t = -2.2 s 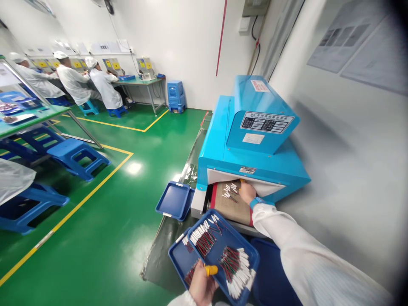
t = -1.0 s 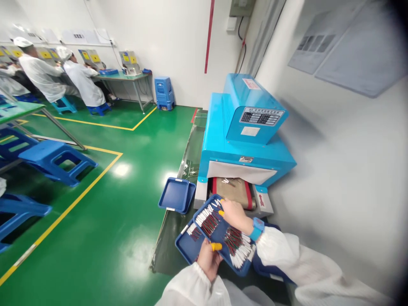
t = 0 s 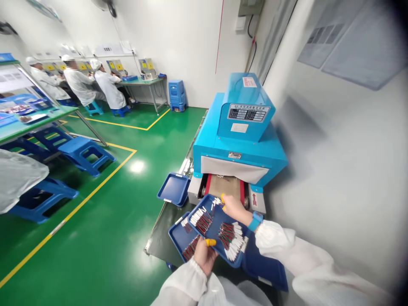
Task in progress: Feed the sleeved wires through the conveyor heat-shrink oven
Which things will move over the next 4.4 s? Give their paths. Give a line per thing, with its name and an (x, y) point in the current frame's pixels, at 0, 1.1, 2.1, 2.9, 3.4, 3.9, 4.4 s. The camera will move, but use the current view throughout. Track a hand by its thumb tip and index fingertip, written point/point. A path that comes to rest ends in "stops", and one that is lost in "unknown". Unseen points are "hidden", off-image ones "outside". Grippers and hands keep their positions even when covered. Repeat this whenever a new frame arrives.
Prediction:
blue tray of sleeved wires: (219, 229) (211, 225) stops
small bunch of white-sleeved wires: (216, 203) (221, 184) (222, 181) (220, 178) (220, 178) (220, 178) hidden
small bunch of white-sleeved wires: (199, 221) (192, 217) stops
large bunch of white-sleeved wires: (231, 239) (222, 234) stops
left hand: (216, 242)/(210, 225) (206, 236)/(201, 222) (205, 235)/(200, 222) (206, 234)/(203, 220) stops
right hand: (227, 206)/(224, 203) (231, 186)/(228, 185) (231, 184)/(229, 182) (204, 205)/(207, 203) (209, 202)/(206, 197) (209, 200)/(206, 199) (210, 205)/(210, 202)

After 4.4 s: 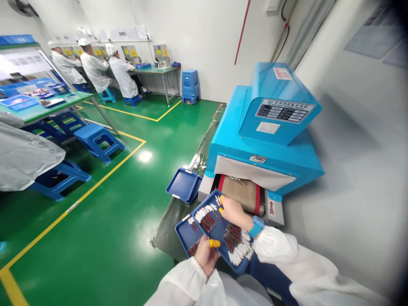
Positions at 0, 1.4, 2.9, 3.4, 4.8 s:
small bunch of white-sleeved wires: (218, 201) (235, 186) (235, 181) (235, 180) (235, 185)
right hand: (222, 208)/(222, 205) (240, 189)/(240, 186) (240, 181)/(238, 178) (239, 182)/(237, 179) (241, 189)/(239, 187)

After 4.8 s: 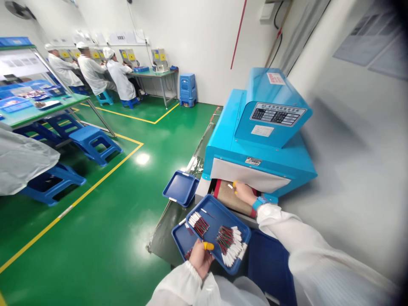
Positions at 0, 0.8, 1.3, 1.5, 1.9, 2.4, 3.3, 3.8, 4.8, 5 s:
small bunch of white-sleeved wires: hidden hidden hidden hidden (204, 224) (208, 216) (213, 209) hidden (234, 187) (235, 186)

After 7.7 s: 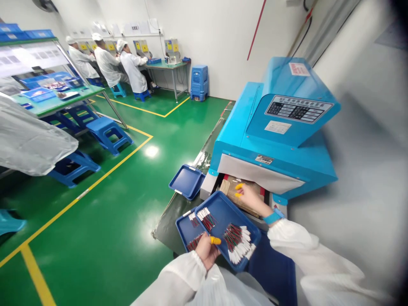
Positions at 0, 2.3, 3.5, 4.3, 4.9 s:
small bunch of white-sleeved wires: (237, 184) (245, 186) stops
small bunch of white-sleeved wires: (207, 218) (204, 220) (205, 221) (207, 215) (222, 201)
large bunch of white-sleeved wires: (237, 241) (235, 241) (237, 242) (238, 250) (235, 241)
right hand: (238, 195)/(236, 192) (252, 192)/(251, 190) (256, 189)/(257, 186) (215, 221)/(211, 216) (228, 210)/(226, 203)

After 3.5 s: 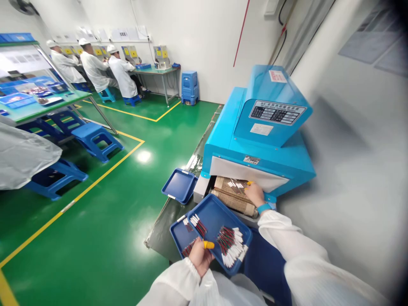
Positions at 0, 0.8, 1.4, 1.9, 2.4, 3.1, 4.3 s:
small bunch of white-sleeved wires: (198, 224) (199, 219) (213, 204) (232, 191) (231, 191) (236, 191) (234, 189)
right hand: (247, 189)/(248, 186) (209, 223)/(205, 220) (221, 212)/(219, 205) (233, 199)/(233, 195) (237, 195)/(236, 194) (245, 197)/(243, 196) (238, 197)/(235, 195)

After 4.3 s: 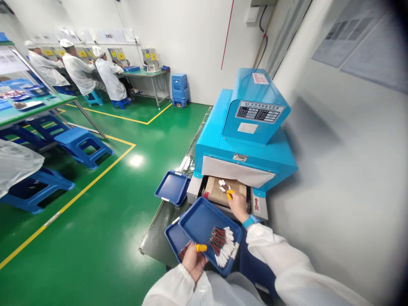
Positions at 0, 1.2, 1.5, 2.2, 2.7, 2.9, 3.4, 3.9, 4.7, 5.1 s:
blue tray of sleeved wires: (211, 234) (211, 233) (211, 234) (209, 233) (210, 233) (210, 234) (212, 230) (203, 220) (212, 220) (221, 227)
large bunch of white-sleeved wires: (222, 245) (222, 244) (222, 244) (220, 244) (222, 244) (221, 243) (219, 245) (195, 227) (199, 218) (204, 222)
left hand: (205, 243)/(203, 232) (205, 243)/(202, 232) (205, 243)/(202, 231) (203, 242)/(201, 232) (204, 242)/(202, 231) (204, 241)/(203, 231) (201, 238)/(201, 227) (173, 217)/(184, 212) (189, 218)/(198, 217) (195, 220)/(203, 220)
right hand: (231, 195)/(228, 193) (228, 195)/(224, 193) (229, 189)/(227, 186) (230, 182)/(234, 172) (236, 190)/(236, 181) (232, 190)/(231, 186) (212, 195)/(210, 186) (222, 195)/(220, 193) (219, 213)/(215, 206) (216, 219)/(213, 222)

